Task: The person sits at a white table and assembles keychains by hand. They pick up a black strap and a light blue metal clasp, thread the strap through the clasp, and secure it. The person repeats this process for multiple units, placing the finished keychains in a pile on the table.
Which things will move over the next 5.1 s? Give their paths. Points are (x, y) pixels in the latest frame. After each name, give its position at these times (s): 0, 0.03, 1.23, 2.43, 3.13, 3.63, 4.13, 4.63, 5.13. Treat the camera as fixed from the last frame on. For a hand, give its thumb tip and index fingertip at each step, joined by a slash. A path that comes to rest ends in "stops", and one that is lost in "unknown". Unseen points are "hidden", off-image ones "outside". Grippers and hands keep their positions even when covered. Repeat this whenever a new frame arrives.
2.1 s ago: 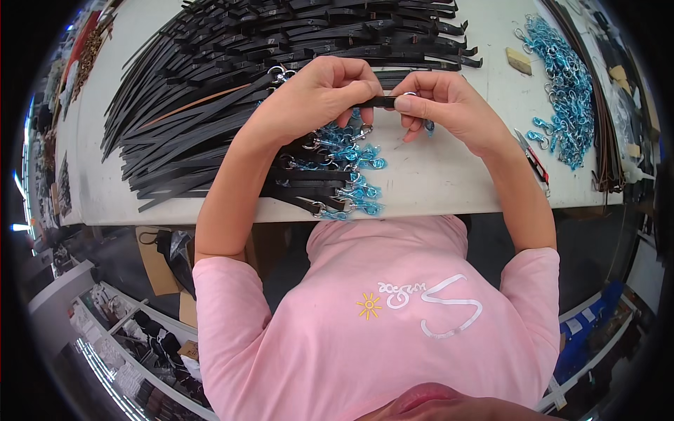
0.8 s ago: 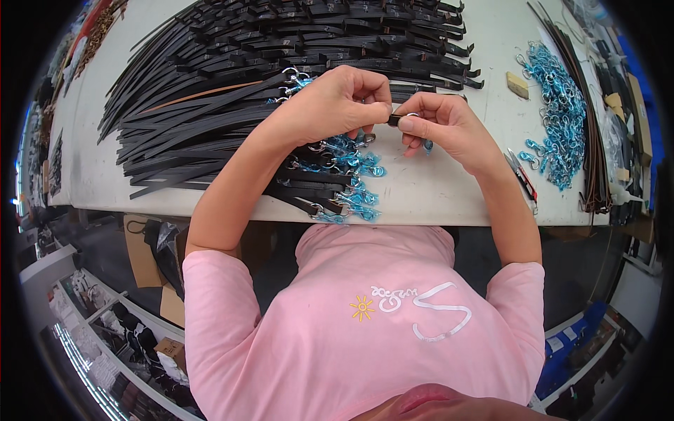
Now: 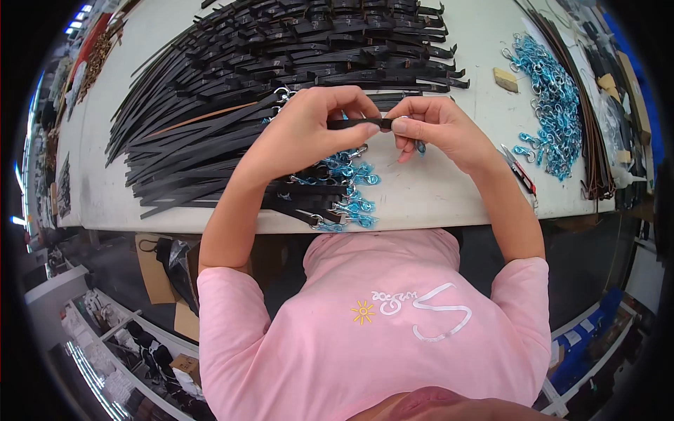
black strap: (348, 124) (347, 124) (348, 125) (345, 131) (318, 117) (344, 128) (319, 138) (314, 140) (318, 134)
light blue metal clasp: (420, 145) (420, 145) (421, 144) (399, 126) (445, 138) (453, 140) (448, 144) (446, 147) (446, 140)
left hand: (370, 127)/(366, 121) (369, 129)/(367, 120) (371, 133)/(370, 116) (367, 139)/(368, 125) (410, 146)/(415, 130) (312, 107)/(295, 112) (408, 149)/(410, 136) (411, 151)/(405, 146) (420, 141)/(411, 152)
right hand: (393, 125)/(385, 127) (394, 124)/(386, 126) (390, 127)/(387, 131) (389, 133)/(380, 134) (430, 143)/(426, 145) (433, 140)/(428, 145) (428, 146)/(423, 149) stops

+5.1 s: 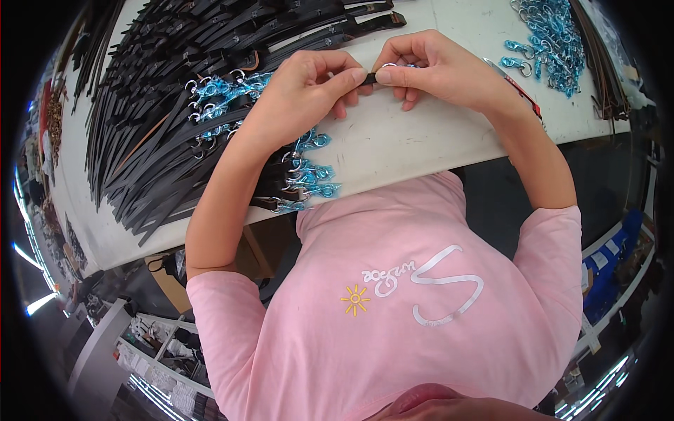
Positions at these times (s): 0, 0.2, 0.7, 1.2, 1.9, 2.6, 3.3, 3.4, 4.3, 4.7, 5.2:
black strap: (242, 114) (246, 114) (244, 118) (244, 118) (236, 117) (238, 118) (233, 118) (233, 119) (235, 121) (182, 162) (155, 161)
light blue metal clasp: (404, 66) (406, 67) (397, 66) (401, 66) (407, 83) (380, 62) hidden hidden hidden (355, 108) (204, 109)
left hand: (368, 77)/(363, 93) (366, 83)/(358, 90) (357, 92)/(354, 73) (357, 90)/(355, 73) (355, 92)/(347, 77) (350, 90)/(339, 78) (345, 86)/(333, 74) (344, 85)/(334, 73) (345, 86)/(336, 73) (315, 134)/(303, 125) (142, 156)/(137, 175)
right hand: (376, 78)/(381, 84) (375, 78)/(381, 84) (381, 77)/(382, 83) (381, 78)/(381, 82) (363, 72)/(381, 80) (358, 81)/(371, 84) (370, 66)/(371, 73) (372, 65)/(371, 71) (363, 73)/(365, 78) (333, 114)/(339, 106) (245, 115)/(203, 110)

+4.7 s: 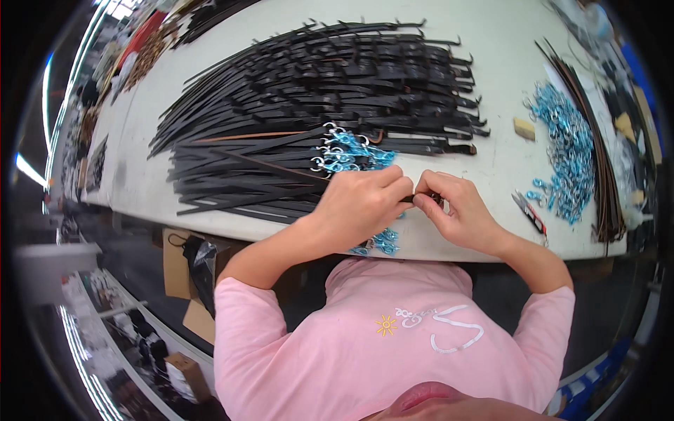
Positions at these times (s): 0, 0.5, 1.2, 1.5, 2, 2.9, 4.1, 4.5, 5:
black strap: (300, 174) (258, 158) hidden hidden hidden hidden hidden hidden hidden
light blue metal clasp: (434, 198) (331, 148) hidden hidden hidden hidden hidden hidden hidden
black strap: (300, 35) (300, 35) (358, 28) (397, 25) (68, 90) (310, 164) (317, 157) stops
light blue metal clasp: hidden hidden hidden hidden (546, 99) (422, 144) (436, 151) (429, 160) (432, 162)
left hand: (402, 205)/(400, 195) (238, 147)/(223, 158) (436, 42)/(433, 35) (445, 15)/(443, 10) unknown
right hand: (420, 197)/(424, 193) (356, 169)/(333, 149) (541, 146)/(543, 136) (527, 107)/(529, 99) (546, 105)/(548, 104) (432, 142)/(426, 139) (444, 149)/(440, 145) (437, 158)/(434, 159) (435, 161)/(425, 156)

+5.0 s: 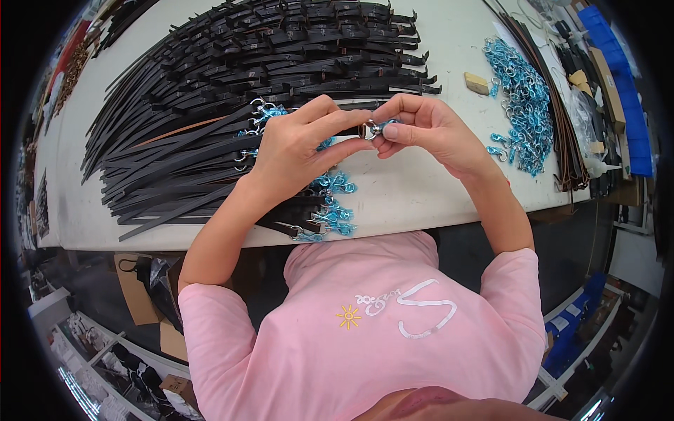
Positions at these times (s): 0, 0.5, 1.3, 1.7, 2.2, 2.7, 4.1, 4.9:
black strap: (249, 147) (260, 149) (329, 137) (329, 136) (329, 135) (358, 130) (363, 125) (361, 124)
light blue metal clasp: (381, 127) (388, 137) (399, 152) (400, 149) (400, 149) (400, 145) (394, 140) (396, 138)
left hand: (356, 147)/(362, 116) (377, 159)/(382, 127) (347, 147)/(346, 128) (346, 144)/(345, 126) (345, 143)/(345, 125) (351, 130)/(356, 131) (360, 131)/(356, 128) (357, 132)/(356, 131)
right hand: (385, 127)/(372, 122) (374, 140)/(367, 148) (366, 135)/(361, 141) (365, 133)/(360, 140) (364, 133)/(360, 142) (371, 126)/(362, 123) (373, 124)/(364, 123) (373, 121)/(365, 122)

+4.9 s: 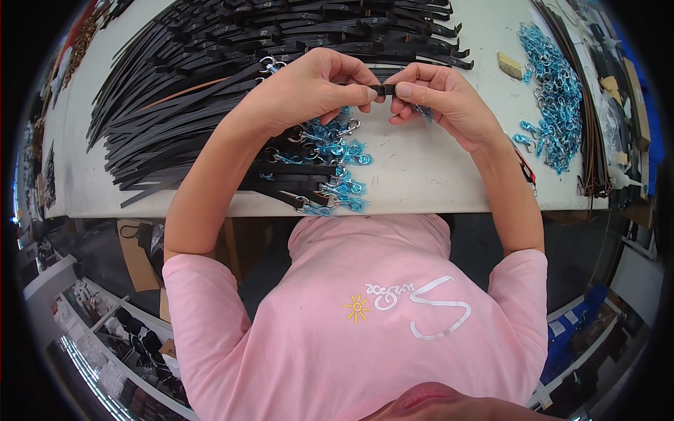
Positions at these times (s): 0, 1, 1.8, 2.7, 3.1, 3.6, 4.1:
black strap: (383, 91) (381, 89) (383, 87) (384, 86) (384, 87) (375, 88) (352, 100)
light blue metal clasp: (421, 109) (421, 109) (421, 108) (423, 109) (424, 110) (425, 108) (430, 124)
left hand: (378, 98)/(378, 97) (378, 101)/(376, 100) (380, 96)/(375, 98) (376, 91)/(376, 97) (377, 89)/(378, 95) (377, 100)/(377, 95) (366, 108)/(372, 90)
right hand: (398, 88)/(388, 89) (400, 86)/(390, 87) (400, 84)/(388, 84) (399, 85)/(389, 85) (398, 85)/(389, 85) (399, 86)/(392, 87) (393, 100)/(389, 108)

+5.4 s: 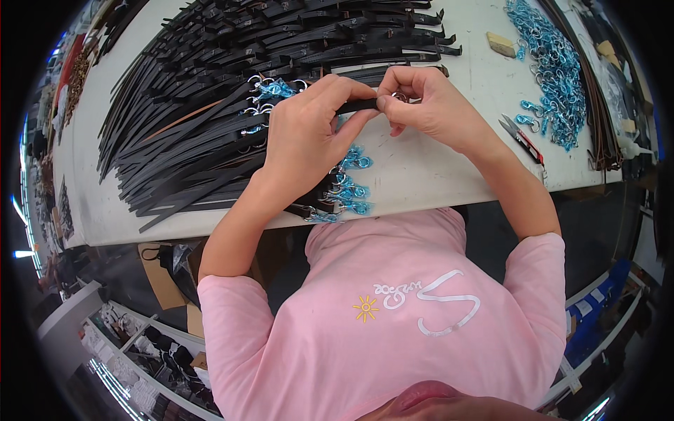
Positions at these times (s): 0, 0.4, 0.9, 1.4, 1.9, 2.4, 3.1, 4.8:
black strap: (350, 106) (345, 111) (352, 115) (328, 106) (370, 118) (276, 129) (277, 126) (278, 135)
light blue metal clasp: (401, 98) (418, 116) (406, 102) (438, 109) (443, 116) (439, 115) (436, 110) hidden
left hand: (367, 113)/(367, 96) (366, 117)/(368, 100) (366, 119)/(369, 105) (306, 101)/(301, 101) (392, 123)/(390, 117) (410, 119)/(401, 126) (406, 120)/(396, 127) (383, 129)/(379, 116)
right hand: (377, 106)/(382, 110) (397, 97)/(381, 105) (391, 109)/(381, 111) (408, 112)/(408, 115) (416, 119)/(413, 123) (414, 120)/(412, 122) (414, 115)/(413, 119) (392, 122)/(399, 129)

